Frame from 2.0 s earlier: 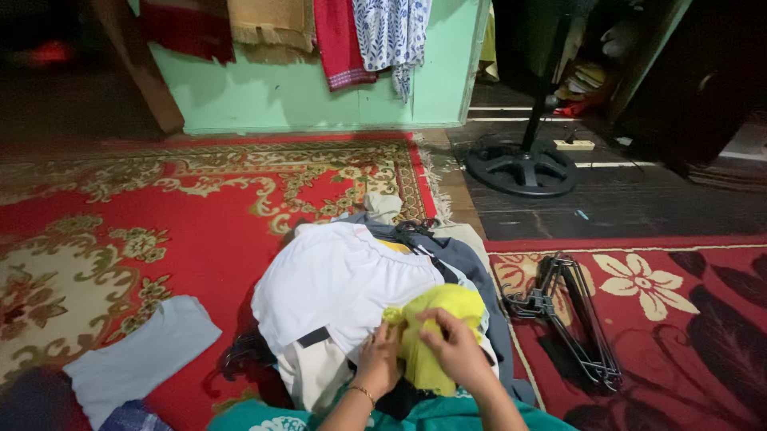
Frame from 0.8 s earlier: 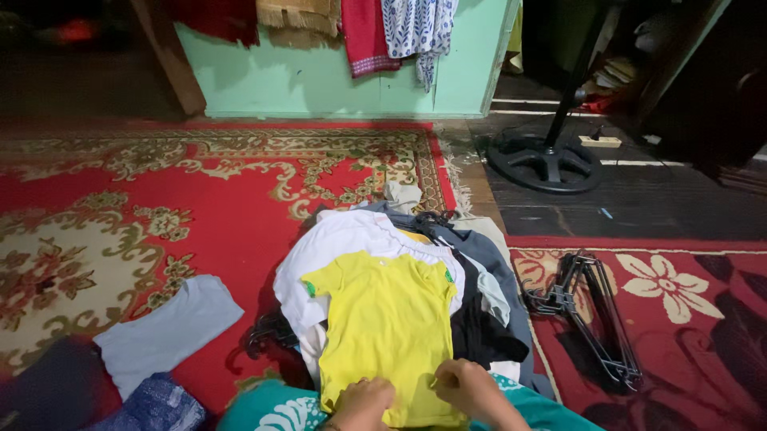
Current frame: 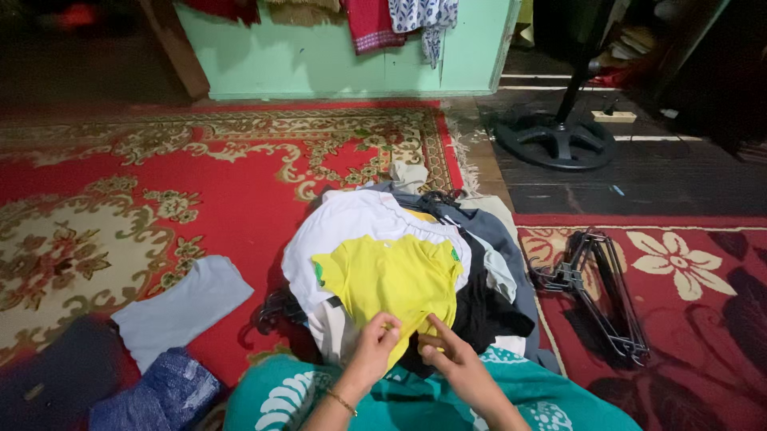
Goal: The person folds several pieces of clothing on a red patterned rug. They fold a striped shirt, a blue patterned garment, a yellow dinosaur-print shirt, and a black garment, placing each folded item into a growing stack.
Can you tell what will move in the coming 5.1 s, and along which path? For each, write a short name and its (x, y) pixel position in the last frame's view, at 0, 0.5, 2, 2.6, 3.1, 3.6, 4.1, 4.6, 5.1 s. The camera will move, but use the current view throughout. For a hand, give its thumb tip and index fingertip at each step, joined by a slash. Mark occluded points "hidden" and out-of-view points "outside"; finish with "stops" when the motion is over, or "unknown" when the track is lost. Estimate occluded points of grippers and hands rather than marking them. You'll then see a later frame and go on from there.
yellow dinosaur-print shirt: (393, 293) (391, 300) (395, 307) (399, 313) (396, 320) (396, 323) (395, 326) (419, 332) (421, 343)
left hand: (400, 331)/(400, 329) (399, 337)/(398, 336) (386, 337)/(382, 318) (390, 307)/(403, 299) (369, 298)/(394, 296) (327, 296)/(344, 292) (374, 314)/(367, 290) (405, 321)/(396, 314) (391, 295)/(399, 305)
right hand: (426, 351)/(429, 322) (432, 338)/(429, 340) (455, 316)/(455, 314) (416, 348)/(424, 324) (412, 339)/(426, 325) (478, 312)/(473, 317) (418, 329)/(424, 315) (463, 303)/(455, 313) (467, 298)/(467, 303)

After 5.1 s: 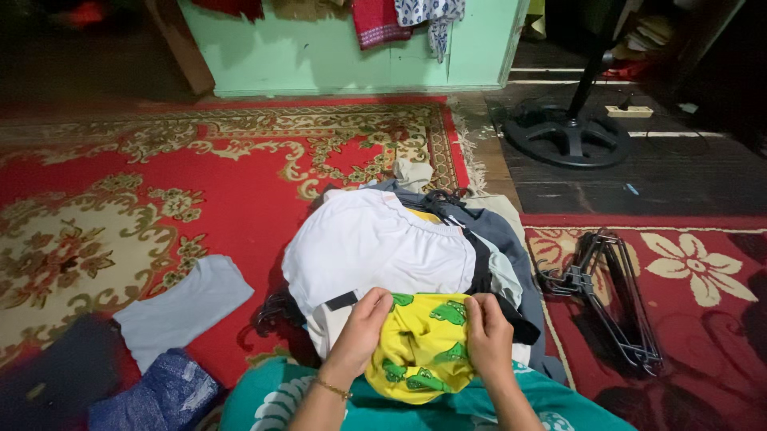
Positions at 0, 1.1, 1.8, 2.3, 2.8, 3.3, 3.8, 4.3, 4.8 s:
yellow dinosaur-print shirt: (422, 347) (418, 351) (413, 352) (406, 355) (415, 358) (407, 357) (408, 349) (421, 344) (405, 348)
left hand: (391, 298)/(399, 307) (408, 314)/(396, 317) (410, 307)/(406, 292) (402, 308)/(401, 290) (412, 328)/(407, 298) (400, 309)/(392, 283) (384, 301)/(386, 264) (398, 343)/(403, 301) (404, 296)/(412, 297)
right hand: (470, 301)/(470, 305) (447, 326)/(439, 323) (443, 330)/(441, 323) (436, 336)/(438, 321) (455, 303)/(444, 313) (439, 317)/(440, 309) (465, 308)/(449, 301) (491, 272)/(484, 269) (423, 312)/(435, 278)

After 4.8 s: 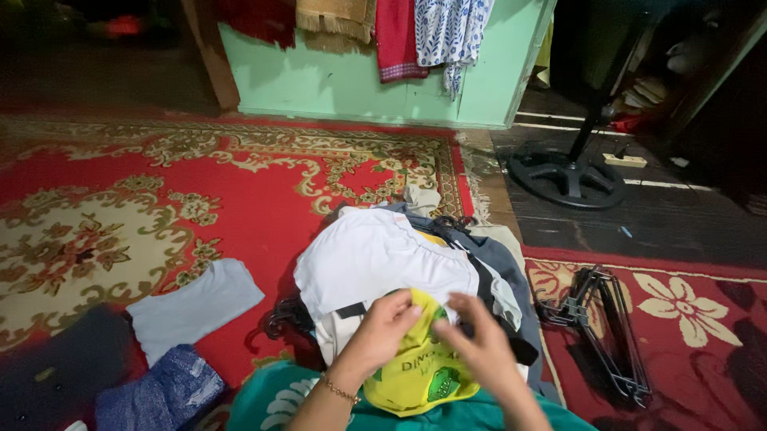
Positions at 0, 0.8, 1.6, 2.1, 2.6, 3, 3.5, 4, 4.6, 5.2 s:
yellow dinosaur-print shirt: (419, 359) (442, 342) (398, 339) (401, 351) (399, 339) (398, 349) (405, 349) (467, 326) (459, 298) (411, 269)
left hand: (421, 310)/(428, 311) (391, 323)/(374, 324) (379, 275)/(392, 282) (404, 319)/(406, 313) (378, 286)/(382, 284) (385, 294)/(389, 292) (405, 306)/(407, 282) (383, 360)/(388, 348) (401, 290)/(396, 280) (348, 231)/(348, 227)
right hand: (439, 326)/(450, 295) (493, 294)/(486, 291) (419, 349)/(415, 337) (421, 333)/(421, 310) (431, 329)/(436, 329) (414, 328)/(417, 334) (423, 322)/(423, 322) (519, 256)/(519, 262) (546, 226)/(542, 232) (419, 324)/(422, 313)

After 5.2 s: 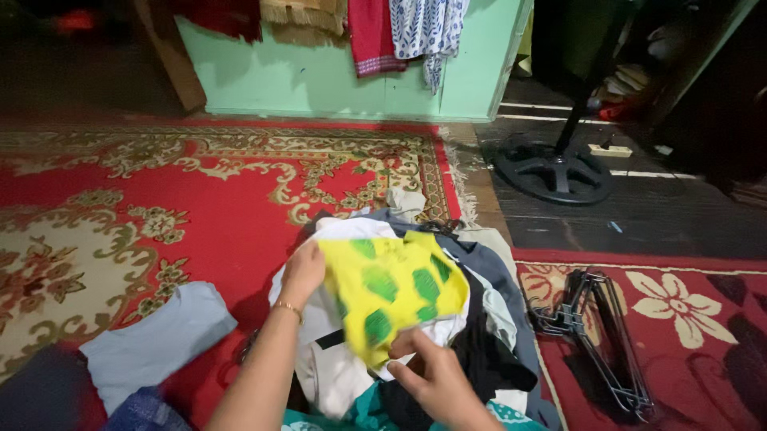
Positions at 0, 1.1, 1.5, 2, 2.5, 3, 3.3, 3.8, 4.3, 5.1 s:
yellow dinosaur-print shirt: (389, 291) (371, 297) (374, 287) (408, 315) (390, 213) (387, 296) (390, 299) (396, 327) (394, 321) (401, 317)
left hand: (320, 249)/(320, 243) (344, 350)/(323, 350) (310, 317)/(311, 315) (308, 247)/(308, 221) (289, 212)/(294, 189) (311, 358)/(311, 347) (297, 361)/(303, 356) (314, 364)/(311, 363) (369, 307)/(353, 284) (336, 280)/(329, 281)
right hand: (399, 361)/(402, 346) (443, 303)/(451, 305) (491, 272)/(486, 273) (519, 240)/(506, 232) (501, 234)/(499, 215) (476, 340)/(480, 337) (496, 331)/(490, 323) (485, 330)/(488, 319) (396, 313)/(405, 288) (461, 273)/(466, 274)

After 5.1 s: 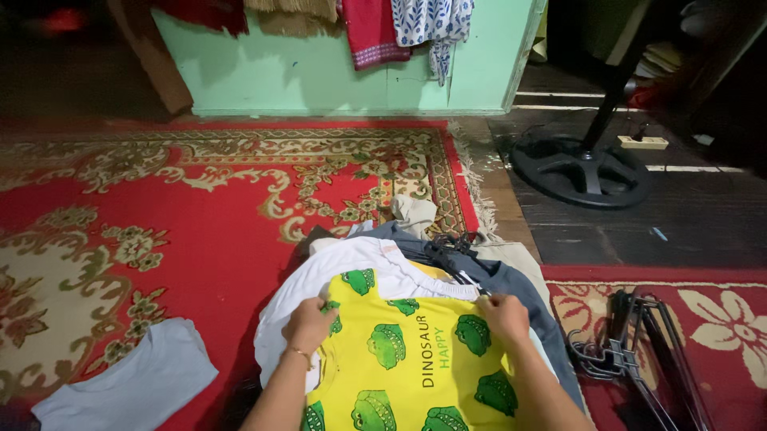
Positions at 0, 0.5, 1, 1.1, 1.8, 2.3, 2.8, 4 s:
yellow dinosaur-print shirt: (411, 357) (411, 239) (396, 306) (396, 312) (400, 328) stops
left hand: (333, 314)/(325, 314) (302, 197)/(299, 188) (302, 359)/(303, 343) (310, 384)/(304, 362) (303, 422)/(312, 418) (323, 301)/(316, 307) (302, 300)/(296, 304) (366, 397)/(366, 384)
right hand: (481, 300)/(487, 300) (560, 190)/(546, 194) (501, 346)/(500, 346) (498, 361)/(496, 356) (511, 361)/(521, 354) (420, 346)/(432, 313) (421, 347)/(435, 314) (428, 392)/(424, 350)

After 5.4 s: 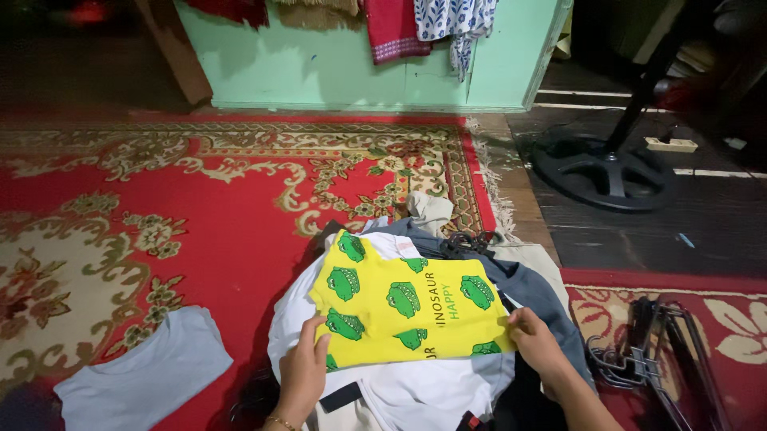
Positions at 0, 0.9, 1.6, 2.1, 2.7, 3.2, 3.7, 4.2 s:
yellow dinosaur-print shirt: (411, 308) (403, 326) (402, 325) (404, 318) (406, 328) (405, 324) (404, 340) (406, 344)
left hand: (326, 339)/(321, 324) (389, 345)/(378, 316) (368, 295)/(352, 268) (367, 293)/(351, 267) (353, 268)/(332, 246) (336, 257)/(334, 249) (318, 307)/(318, 300) (332, 286)/(325, 279)
right hand: (511, 332)/(508, 323) (405, 349)/(408, 314) (390, 282)/(393, 262) (363, 261)/(358, 241) (446, 286)/(452, 268) (465, 278)/(462, 263) (487, 304)/(474, 275) (484, 320)/(481, 298)

